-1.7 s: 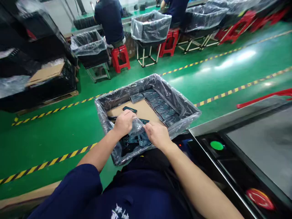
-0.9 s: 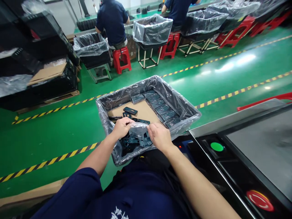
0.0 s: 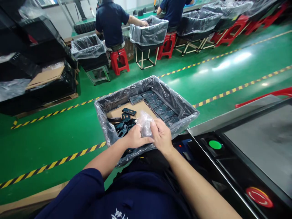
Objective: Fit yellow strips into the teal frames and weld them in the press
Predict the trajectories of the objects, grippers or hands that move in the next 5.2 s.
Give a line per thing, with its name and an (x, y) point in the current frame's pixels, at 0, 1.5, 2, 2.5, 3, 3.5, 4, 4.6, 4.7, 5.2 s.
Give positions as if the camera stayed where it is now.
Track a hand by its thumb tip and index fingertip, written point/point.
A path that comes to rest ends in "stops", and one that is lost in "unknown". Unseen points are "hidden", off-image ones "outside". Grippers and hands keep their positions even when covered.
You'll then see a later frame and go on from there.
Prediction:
clear plastic bag: (146, 125) (162, 124) (163, 124) (163, 125) (162, 124) (147, 126) (146, 135) hidden hidden hidden
clear plastic bag for teal frames: (136, 99) (136, 99) (136, 99) (137, 99) (136, 106) (134, 121) (136, 130) (138, 132) stops
left hand: (154, 140)/(150, 120) (137, 101)/(135, 102) unknown
right hand: (153, 122)/(149, 128) (167, 125)/(164, 122) (167, 123)/(164, 121) (166, 123)/(164, 121) (164, 124)/(162, 122) (139, 126)/(143, 119) (139, 135)/(142, 129) stops

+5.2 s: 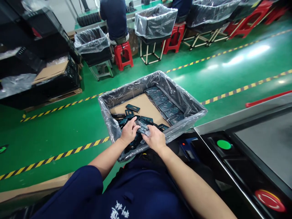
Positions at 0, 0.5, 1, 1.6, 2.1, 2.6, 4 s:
clear plastic bag: hidden (149, 132) (150, 131) (160, 126) (173, 123) (155, 127) (148, 152)
clear plastic bag for teal frames: (143, 128) (143, 126) (141, 125) (144, 126) (157, 127) (149, 128) (132, 127)
left hand: (139, 126)/(138, 121) (138, 123)/(138, 126) (136, 121)/(137, 122) (134, 116)/(134, 115) (130, 140)/(129, 131) (130, 141)/(131, 130) (131, 124)/(130, 126)
right hand: (143, 133)/(146, 128) (144, 132)/(146, 124) (145, 129)/(146, 124) (158, 120)/(155, 122) (169, 119)/(167, 117) (156, 133)/(155, 134) (147, 142)/(148, 140)

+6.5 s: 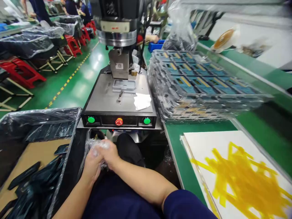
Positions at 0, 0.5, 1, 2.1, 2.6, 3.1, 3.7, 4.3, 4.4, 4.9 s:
clear plastic bag: (102, 146) (108, 158) (101, 172) (99, 173) (105, 169) (103, 160) (103, 162) (105, 159) (106, 158) (103, 156)
clear plastic bag for teal frames: (93, 148) (89, 152) (87, 151) (92, 147) (95, 155) (97, 160) (98, 162) (104, 159) (104, 159) (101, 157)
left hand: (108, 152)/(103, 144) (91, 144)/(90, 146) (83, 143)/(89, 146) (92, 154)/(95, 152) (94, 154)/(96, 157) (104, 161)/(101, 160) (100, 160)/(99, 160) (105, 165)/(107, 157) (105, 166)/(107, 157) (102, 163)/(104, 158)
right hand: (96, 147)/(100, 142) (107, 150)/(107, 149) (103, 169)/(90, 159) (102, 169)/(90, 159) (103, 163)/(96, 155) (98, 160)/(99, 155) (99, 168)/(104, 151) (103, 157)/(106, 151) (103, 156)/(107, 150) (103, 162)/(103, 150)

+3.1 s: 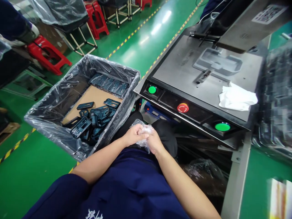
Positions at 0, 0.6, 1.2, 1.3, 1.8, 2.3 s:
clear plastic bag for teal frames: (141, 131) (139, 132) (145, 133) (145, 133) (144, 130) (146, 132)
left hand: (148, 136)/(143, 133) (143, 132)/(141, 131) (145, 139)/(148, 134) (145, 140)/(149, 134) (142, 135)/(145, 132) (144, 137)/(148, 133)
right hand: (142, 132)/(142, 127) (139, 137)/(145, 125) (145, 131)/(148, 127) (146, 131)/(149, 127) (147, 136)/(147, 125) (147, 132)/(150, 132)

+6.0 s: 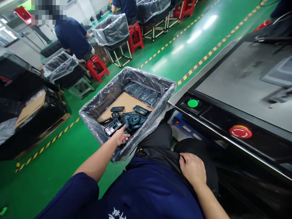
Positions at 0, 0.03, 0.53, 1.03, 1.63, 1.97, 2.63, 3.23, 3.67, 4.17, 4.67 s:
stack of teal frames: hidden hidden hidden (138, 120) (137, 121) (137, 121) (139, 123) (170, 146) (172, 151) stops
stack of dark teal frames: hidden hidden hidden hidden hidden hidden hidden (128, 120) (128, 120) (127, 121) (128, 129)
right hand: (183, 157)/(180, 154) (183, 157)/(180, 154) (183, 156)/(181, 154) (185, 158)/(182, 155) (174, 146)/(172, 141) (142, 120)/(143, 115) (138, 131)/(140, 120) (165, 149)/(164, 142) (166, 154)/(166, 149) stops

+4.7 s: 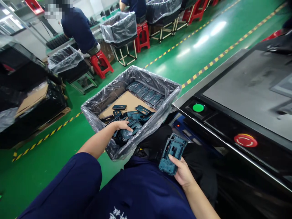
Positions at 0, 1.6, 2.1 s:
stack of teal frames: (172, 155) (185, 158) (187, 149)
stack of dark teal frames: (131, 127) (144, 109) (170, 129)
left hand: (132, 132)/(132, 127) (144, 111)/(147, 107) (157, 129)/(158, 126)
right hand: (169, 155)/(168, 151) (180, 156)/(180, 156) (183, 148)/(186, 145)

